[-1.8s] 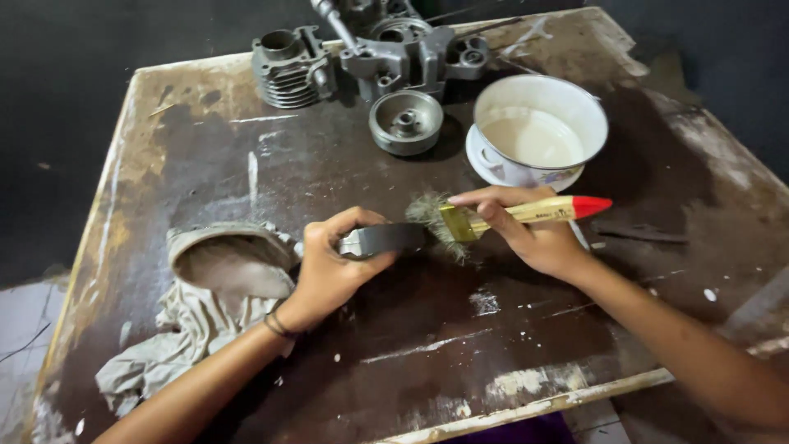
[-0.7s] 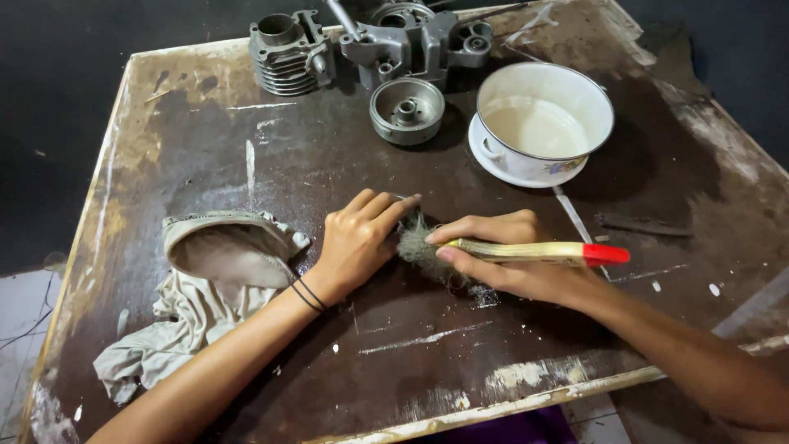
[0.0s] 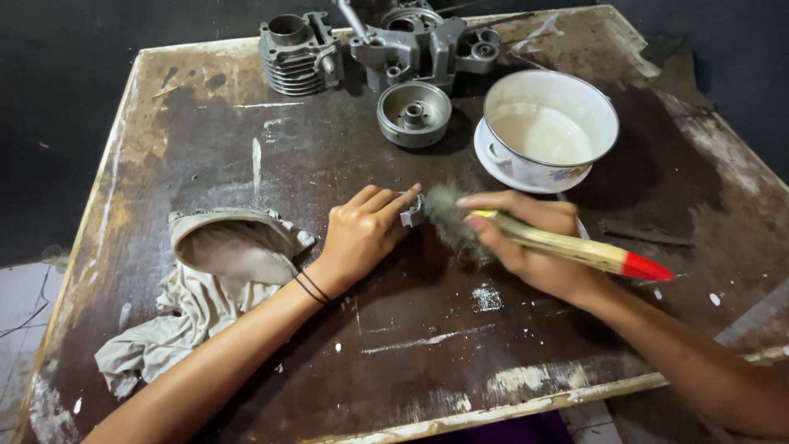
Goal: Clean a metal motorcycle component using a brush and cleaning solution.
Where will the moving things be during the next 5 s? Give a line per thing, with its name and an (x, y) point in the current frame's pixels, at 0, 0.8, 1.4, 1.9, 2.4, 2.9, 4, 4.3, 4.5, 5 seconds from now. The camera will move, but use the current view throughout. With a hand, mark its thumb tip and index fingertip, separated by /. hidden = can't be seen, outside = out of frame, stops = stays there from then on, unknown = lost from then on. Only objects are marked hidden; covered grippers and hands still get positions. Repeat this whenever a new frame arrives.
wooden paintbrush with red tip: (542, 241) (538, 223) (535, 222) (530, 224) (544, 217) (542, 222) (536, 233) (534, 219) (535, 222) (529, 225)
left hand: (399, 229)/(417, 185) (405, 233)/(417, 199) (404, 238)/(411, 209) (401, 242)/(414, 211) (401, 241)/(416, 211) (405, 246)/(416, 217) (402, 242)/(417, 215) (403, 241)/(419, 215) (399, 240)/(418, 213) (398, 238)/(415, 210)
right hand: (468, 222)/(464, 206) (470, 218)/(461, 205) (468, 218)/(458, 209) (466, 224)/(456, 216) (477, 206)/(471, 194) (467, 230)/(457, 216) (465, 241)/(454, 227) (469, 226)/(458, 218) stops

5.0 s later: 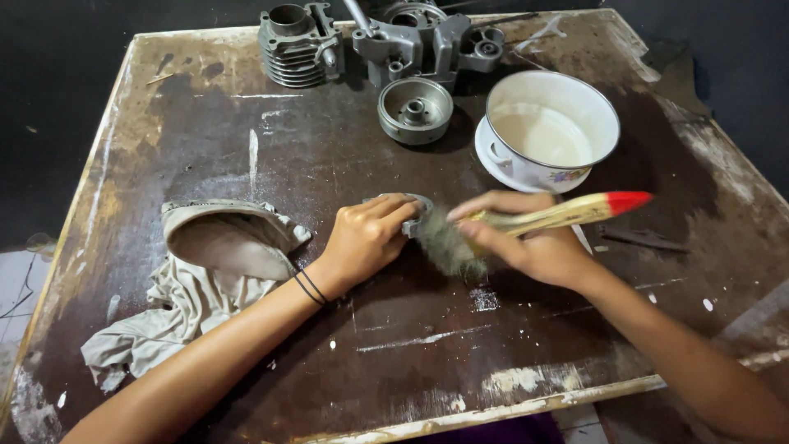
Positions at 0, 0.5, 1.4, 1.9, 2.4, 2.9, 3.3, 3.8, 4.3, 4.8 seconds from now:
wooden paintbrush with red tip: (534, 221) (546, 218) (542, 223) (540, 211) (530, 209) (589, 107) (550, 108) (525, 336) (547, 337) (589, 331)
curved metal brake shoe: (415, 212) (414, 214) (416, 214) (415, 214) (416, 216) (421, 222) (429, 228) (419, 252) (427, 268) (436, 304)
left hand: (400, 233)/(418, 204) (404, 229)/(416, 204) (402, 232)/(417, 206) (402, 238)/(419, 206) (402, 235)/(420, 207) (416, 232)/(425, 216) (428, 235)/(434, 233) (400, 238)/(427, 221) (409, 250)/(455, 241) (429, 296)/(459, 279)
right hand: (474, 219)/(462, 209) (480, 210)/(472, 198) (473, 223)/(465, 211) (477, 215)/(464, 209) (473, 195)/(470, 181) (554, 105)/(562, 100) (511, 140)/(523, 124) (460, 300)/(448, 268) (479, 332)/(445, 327) (491, 310)/(476, 294)

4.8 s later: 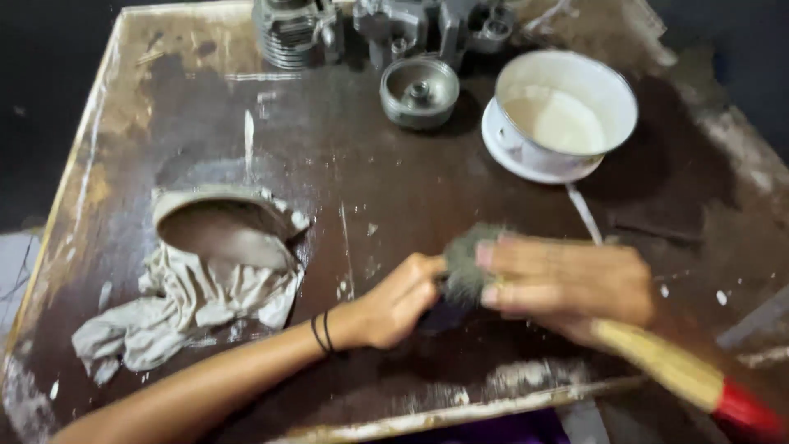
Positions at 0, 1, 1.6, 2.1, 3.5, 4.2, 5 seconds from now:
wooden paintbrush with red tip: (610, 334) (616, 246) (620, 279) (619, 284) (638, 221) (639, 218) (626, 225)
curved metal brake shoe: (444, 296) (449, 263) (458, 266) (461, 290) (463, 282) (465, 276) (456, 269)
left hand: (437, 288)/(469, 271) (431, 288)/(456, 284) (438, 292)/(464, 286) (438, 303)/(455, 296) (440, 303)/(449, 298) (441, 302)/(451, 296) (439, 291)/(459, 289)
right hand: (504, 307)/(489, 289) (538, 240)/(531, 220) (528, 292)/(514, 263) (519, 272)/(512, 253) (556, 225)/(543, 209) (540, 221)/(531, 200) (531, 249)/(519, 232)

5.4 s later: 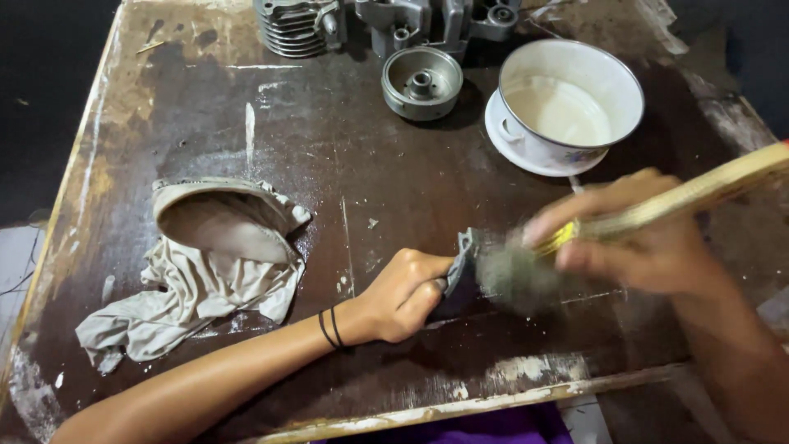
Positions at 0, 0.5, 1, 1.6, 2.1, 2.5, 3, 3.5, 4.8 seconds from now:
wooden paintbrush with red tip: (644, 215) (639, 155) (619, 114) (591, 63) (569, 40) (587, 30) (593, 123) (612, 126) outside
curved metal brake shoe: (461, 269) (459, 239) (456, 207) (447, 169) (429, 173) (428, 180) (420, 178) (433, 193) (412, 172)
left hand: (437, 291)/(448, 289) (438, 260)/(459, 263) (438, 223)/(453, 228) (431, 163)/(459, 190) (415, 182)/(428, 192) (410, 190)/(421, 197) (400, 202)/(404, 198) (407, 215)/(413, 205) (387, 194)/(384, 205)
right hand: (552, 221)/(539, 205) (535, 179)/(523, 160) (524, 149)/(508, 133) (494, 87)/(480, 69) (492, 95)/(470, 82) (471, 69)/(459, 55) (497, 136)/(494, 136) (510, 149)/(501, 148) outside

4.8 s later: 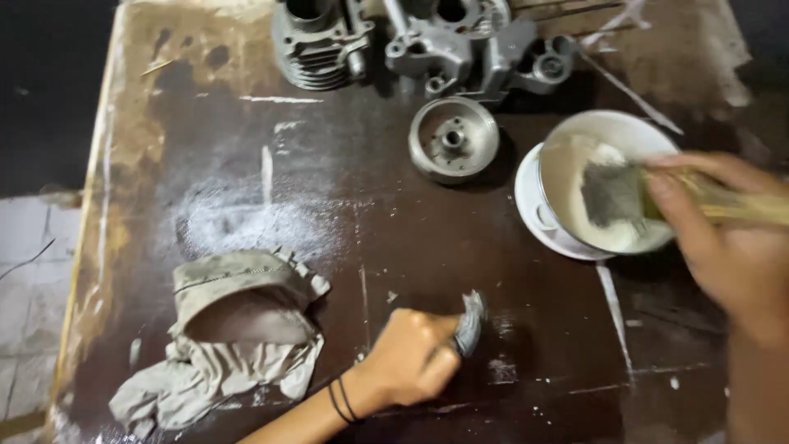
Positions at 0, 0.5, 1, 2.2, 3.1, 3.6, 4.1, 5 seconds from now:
wooden paintbrush with red tip: (703, 200) (650, 195) (604, 348) (543, 373) (493, 418) (522, 396) (541, 381) (528, 400)
curved metal brake shoe: (470, 323) (452, 260) (449, 287) (431, 331) (434, 343) (431, 358) (439, 349) (440, 349)
left hand: (450, 353)/(444, 347) (457, 275)/(460, 260) (452, 300)/(458, 278) (445, 334)/(444, 315) (442, 358)/(435, 335) (439, 361)/(435, 335) (442, 356)/(444, 328) (436, 359)/(447, 325)
right hand: (651, 189)/(645, 174) (596, 207)/(595, 192) (541, 317)/(537, 279) (509, 364)/(507, 322) (484, 409)/(459, 388) (513, 380)/(486, 355) (522, 346)/(498, 323) (526, 372)/(496, 364)

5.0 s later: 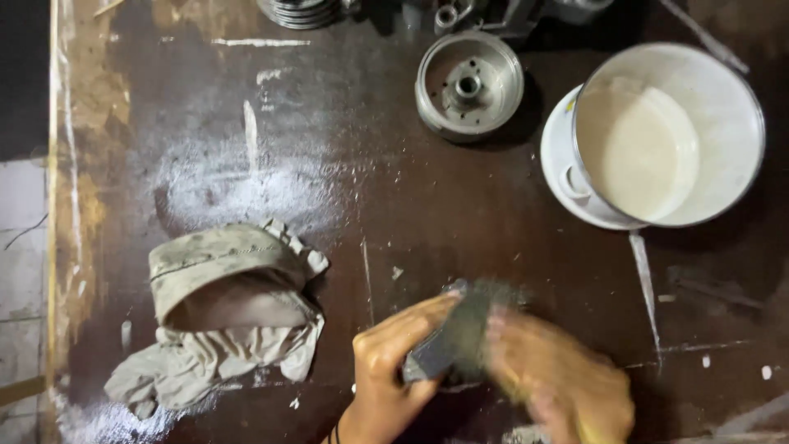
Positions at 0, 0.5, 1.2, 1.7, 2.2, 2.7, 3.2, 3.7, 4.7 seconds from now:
wooden paintbrush with red tip: (542, 401) (572, 380) (559, 410) (571, 391) (571, 378) (547, 380) (533, 403) (486, 401) (557, 386)
curved metal brake shoe: (440, 342) (439, 339) (422, 341) (423, 348) (422, 345) (431, 347) (446, 338) (457, 328) (439, 346)
left hand: (435, 351)/(448, 315) (442, 341)/(448, 310) (440, 345)/(416, 314) (435, 347)/(435, 325) (435, 350)/(434, 325) (440, 349)/(439, 323) (444, 365)/(454, 314) (459, 362)/(466, 314) (438, 353)/(444, 318)
right hand: (542, 372)/(505, 355) (539, 336)/(508, 306) (547, 375)/(502, 367) (558, 356)/(512, 342) (553, 344)/(514, 320) (527, 337)/(498, 311) (540, 392)/(502, 375) outside/(484, 427) (542, 350)/(510, 318)

